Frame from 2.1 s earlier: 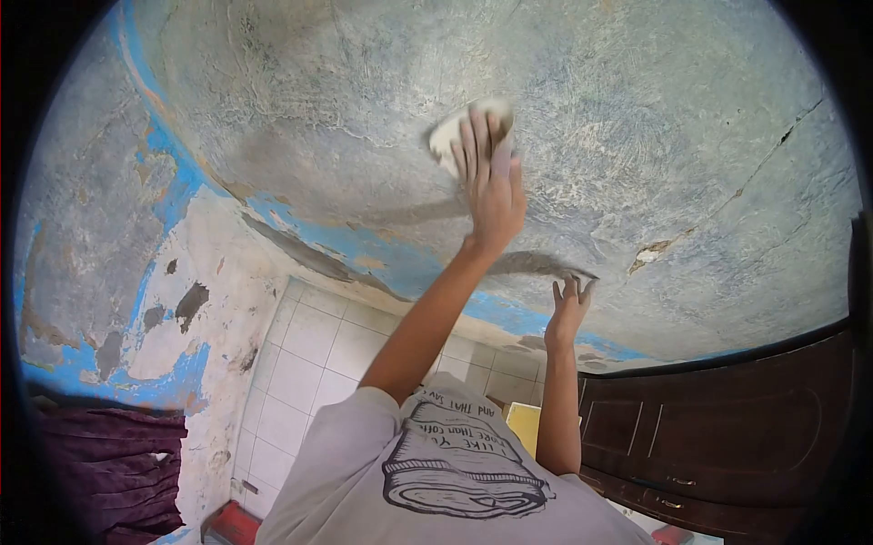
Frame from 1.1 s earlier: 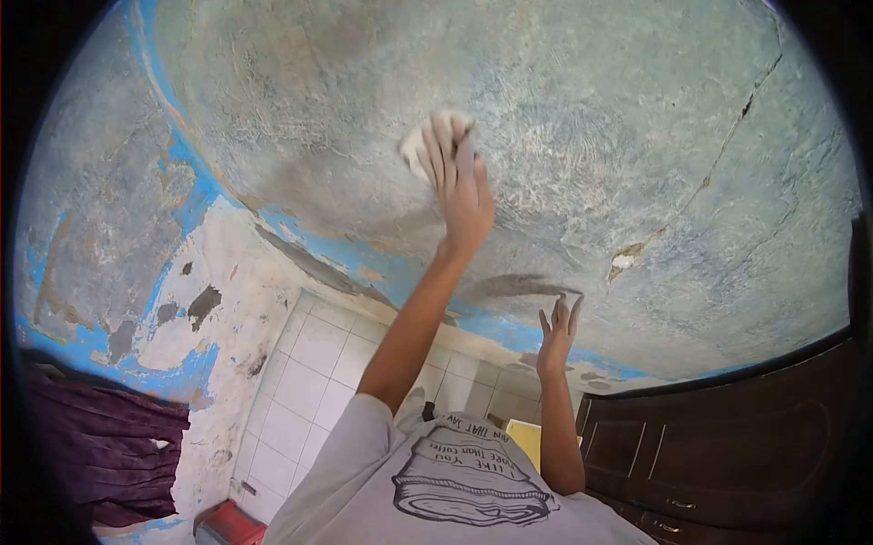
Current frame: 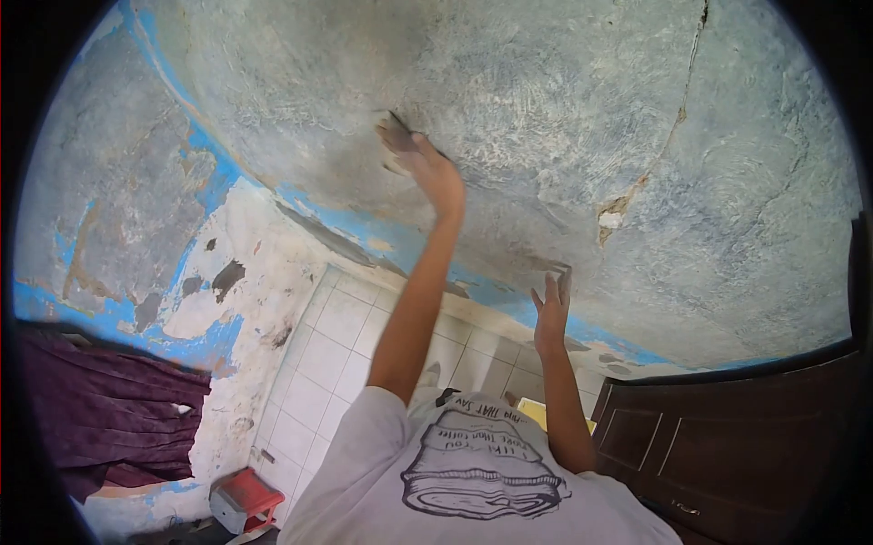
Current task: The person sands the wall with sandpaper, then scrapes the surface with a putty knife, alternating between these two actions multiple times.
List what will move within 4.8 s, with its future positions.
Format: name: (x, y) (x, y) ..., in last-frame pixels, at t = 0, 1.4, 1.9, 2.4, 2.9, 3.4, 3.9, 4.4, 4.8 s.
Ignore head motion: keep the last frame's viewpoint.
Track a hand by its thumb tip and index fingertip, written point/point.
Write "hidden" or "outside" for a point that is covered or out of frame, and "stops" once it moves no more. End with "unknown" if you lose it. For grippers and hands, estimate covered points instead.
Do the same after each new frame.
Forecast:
folded sandpaper: (397, 140) (425, 187) (383, 154) (407, 153) (498, 189) (529, 219) (544, 248) (547, 249) (548, 214)
left hand: (426, 146)/(408, 142) (453, 189)/(436, 167) (421, 165)/(405, 150) (442, 156)/(416, 137) (531, 194)/(514, 161) (558, 227)/(550, 195) (565, 259)/(563, 229) (569, 256)/(561, 228) (574, 240)/(567, 205)
right hand: (549, 276)/(569, 270) (543, 260)/(564, 263) (546, 265)/(564, 266) (556, 276)/(573, 270) (589, 296)/(602, 282) (607, 301)/(615, 288) (606, 307)/(617, 292) (608, 332)/(618, 317) (611, 333)/(621, 318)

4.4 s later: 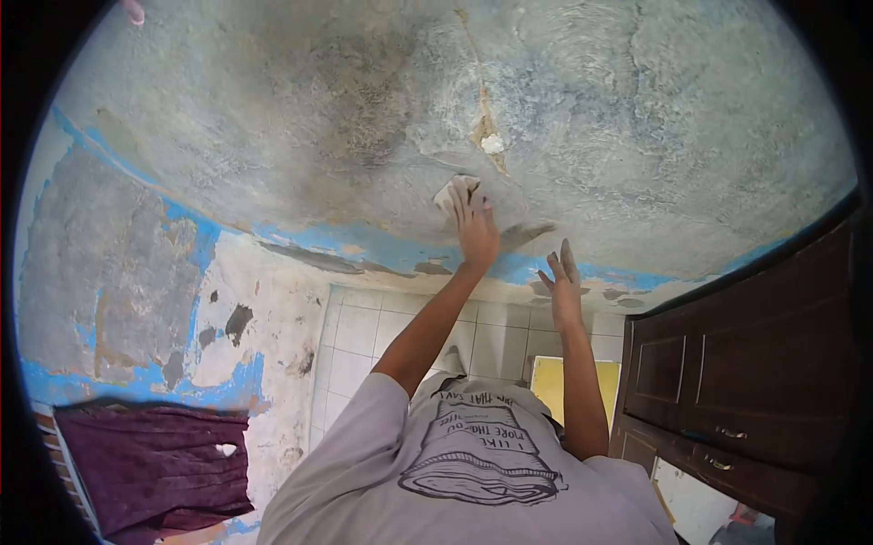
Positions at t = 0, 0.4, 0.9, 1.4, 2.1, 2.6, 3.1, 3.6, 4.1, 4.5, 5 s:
folded sandpaper: (460, 196) (431, 163) (468, 341) (408, 318) (469, 193) (431, 177) (428, 177) (421, 170) (448, 174) (407, 170) (435, 165)
left hand: (483, 195)/(468, 173) (465, 177)/(447, 149) (462, 327)/(470, 325) (407, 312)/(414, 305) (327, 223)/(337, 214) (300, 199)/(295, 182) (335, 188)/(312, 159) (346, 186)/(317, 160) (348, 189)/(318, 163) (349, 187)/(322, 165) (351, 188)/(324, 168)
right hand: (553, 257)/(568, 241) (557, 257)/(571, 240) (477, 335)/(492, 315) (402, 315)/(407, 307) (464, 214)/(466, 181) (425, 197)/(431, 162) (431, 194)/(438, 166) (420, 193)/(434, 164) (431, 191)/(450, 159) (413, 194)/(421, 155) (430, 185)/(435, 150)

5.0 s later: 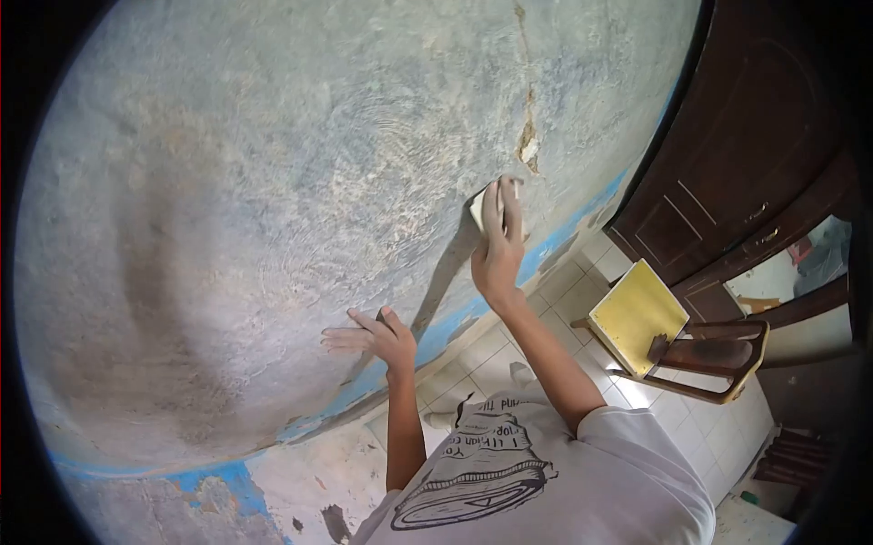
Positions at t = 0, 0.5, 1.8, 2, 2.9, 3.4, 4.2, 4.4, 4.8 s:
folded sandpaper: (494, 204) (485, 223) (479, 340) (452, 347) (425, 269) (427, 261) (421, 269) (409, 283) (439, 248)
left hand: (386, 307)/(344, 309) (401, 310)/(359, 312) (474, 352)/(464, 347) (446, 354)/(434, 347) (346, 337)/(299, 338) (351, 333)/(303, 339) stops
right hand: (496, 230)/(490, 189) (474, 234)/(468, 198) (481, 354)/(467, 331) (463, 357)/(442, 332) (412, 290)/(420, 245) (410, 281)/(426, 235) (411, 287)/(421, 240) (407, 296)/(411, 253) (417, 285)/(420, 234)

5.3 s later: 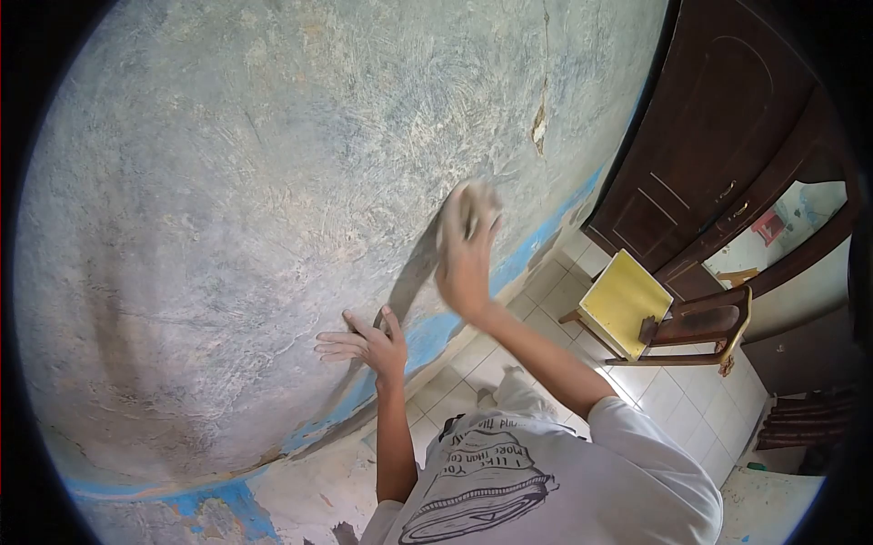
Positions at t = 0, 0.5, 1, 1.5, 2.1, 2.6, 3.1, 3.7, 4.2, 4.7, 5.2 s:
folded sandpaper: (469, 213) (454, 236) (473, 189) (446, 230) (478, 188) (432, 261) (445, 212) (436, 256) (440, 229) (422, 273) (427, 263)
left hand: (385, 309)/(339, 311) (387, 308)/(339, 310) (389, 309)/(343, 310) (389, 310)/(348, 309) (389, 326)/(363, 317) (398, 329)/(370, 320) (371, 324)/(328, 317) (379, 319)/(332, 319) (374, 330)/(338, 321) stops
right hand: (452, 251)/(456, 196) (447, 259)/(448, 203) (453, 227)/(468, 170) (443, 247)/(443, 195) (463, 225)/(474, 171) (432, 274)/(424, 224) (431, 252)/(433, 198) (419, 282)/(423, 232) (420, 269)/(432, 216) (412, 295)/(409, 246) (419, 294)/(415, 243)

